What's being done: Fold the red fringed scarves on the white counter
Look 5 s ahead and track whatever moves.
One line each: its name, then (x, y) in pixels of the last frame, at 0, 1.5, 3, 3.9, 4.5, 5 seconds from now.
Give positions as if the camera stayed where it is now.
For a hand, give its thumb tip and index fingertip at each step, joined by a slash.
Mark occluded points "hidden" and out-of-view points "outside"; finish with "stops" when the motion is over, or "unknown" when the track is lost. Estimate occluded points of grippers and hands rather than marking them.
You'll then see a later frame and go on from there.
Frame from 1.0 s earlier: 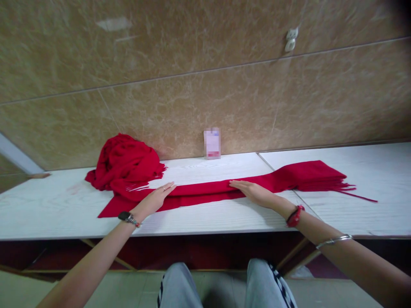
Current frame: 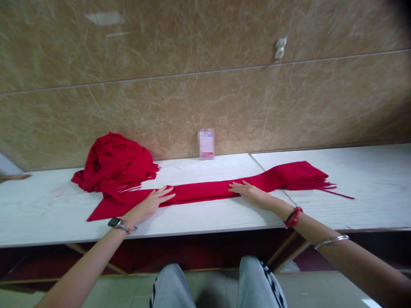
long red fringed scarf: (207, 191) (213, 189) (221, 187) (205, 192) (212, 192) (210, 192)
left hand: (156, 200)/(174, 192) (212, 191)/(210, 182) (208, 188)/(207, 180) (180, 198)/(181, 189) (154, 195)/(158, 187) (111, 196)/(111, 194)
right hand: (239, 192)/(227, 189) (218, 191)/(214, 181) (294, 171)/(285, 169) (202, 195)/(197, 186) (186, 196)/(182, 187) (156, 210)/(152, 201)

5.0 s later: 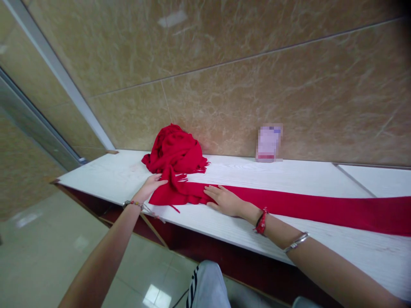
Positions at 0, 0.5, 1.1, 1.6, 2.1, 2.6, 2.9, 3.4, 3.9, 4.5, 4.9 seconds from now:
left hand: (170, 179)/(169, 177) (178, 186)/(179, 178) (152, 175)/(152, 176) (150, 190)/(165, 184) (142, 192)/(144, 192) (146, 196)/(146, 182) (143, 187)/(144, 177) unknown
right hand: (207, 204)/(203, 193) (210, 202)/(204, 193) (211, 201)/(205, 193) (222, 198)/(205, 190) (216, 205)/(203, 201) (219, 203)/(206, 195) stops

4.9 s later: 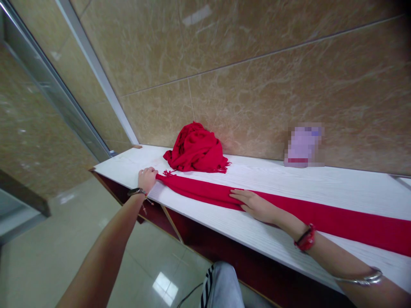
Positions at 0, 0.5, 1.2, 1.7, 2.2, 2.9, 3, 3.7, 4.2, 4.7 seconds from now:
long red fringed scarf: (308, 213) (307, 214) (302, 213) (312, 215) (309, 215) (311, 217) (312, 215) (305, 213) (293, 207) (294, 207)
left hand: (155, 176)/(158, 176) (157, 184)/(167, 181) (160, 177)/(165, 170) (182, 189)/(192, 184) (165, 193)/(183, 185) (205, 195)/(209, 186) (205, 195)/(208, 184) (185, 185)/(178, 176) (215, 190)/(216, 180) (266, 196)/(264, 183)
right hand: (241, 204)/(228, 197) (242, 205)/(229, 197) (241, 204)/(228, 198) (238, 205)/(227, 199) (237, 209)/(224, 203) (235, 215)/(224, 209) (231, 207)/(220, 200) (228, 202)/(227, 189) (279, 208)/(273, 196) (310, 211)/(301, 196)

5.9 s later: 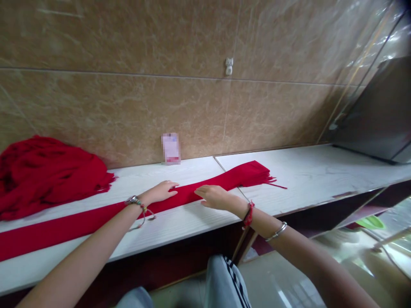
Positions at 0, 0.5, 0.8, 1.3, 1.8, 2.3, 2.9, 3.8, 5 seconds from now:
long red fringed scarf: (183, 195) (177, 197) (179, 195) (179, 194) (183, 190) (209, 169) (201, 184) (146, 198) (147, 193)
left hand: (177, 192)/(179, 186) (183, 188)/(183, 188) (185, 185)/(184, 188) (189, 183)/(190, 182) (195, 176)/(196, 174) (236, 134)/(237, 132) (247, 181)/(246, 165) (185, 184)/(188, 174) unknown
right hand: (201, 201)/(196, 194) (195, 197)/(190, 194) (195, 195)/(194, 195) (197, 193)/(194, 193) (204, 187)/(200, 183) (253, 145)/(239, 139) (266, 170)/(252, 163) (207, 170)/(197, 164) (201, 176)/(197, 175)

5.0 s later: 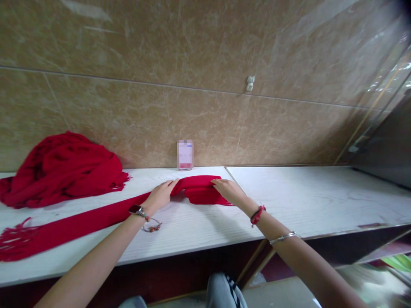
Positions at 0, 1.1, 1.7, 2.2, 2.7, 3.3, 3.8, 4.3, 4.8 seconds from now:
long red fringed scarf: (161, 196) (158, 196) (160, 196) (160, 197) (158, 198) (158, 208) (155, 202) (156, 201) (160, 203)
right hand: (215, 185)/(211, 184) (222, 196)/(207, 191) (223, 193)/(214, 184) (216, 189)/(213, 176) (226, 194)/(215, 181) (231, 190)/(219, 181) (229, 192)/(216, 182) (222, 181)/(217, 172) (222, 186)/(219, 183)

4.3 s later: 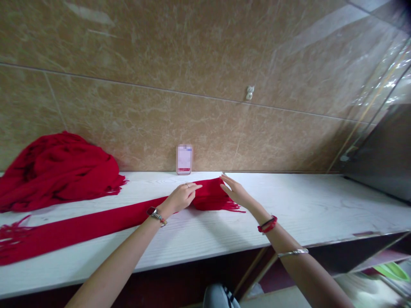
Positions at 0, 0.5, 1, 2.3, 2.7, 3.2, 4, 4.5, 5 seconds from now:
left hand: (195, 192)/(204, 186) (208, 197)/(207, 186) (207, 196)/(207, 187) (145, 221)/(151, 207) (146, 226)/(153, 211) (146, 221)/(161, 209) (135, 220)/(150, 213) (159, 216)/(170, 210) (168, 215)/(176, 210)
right hand: (221, 186)/(216, 177) (221, 191)/(217, 188) (211, 194)/(209, 192) (196, 191)/(192, 183) (206, 190)/(203, 183) (196, 200)/(191, 191) (191, 206)/(186, 201) (201, 200)/(195, 198) (208, 198)/(208, 187)

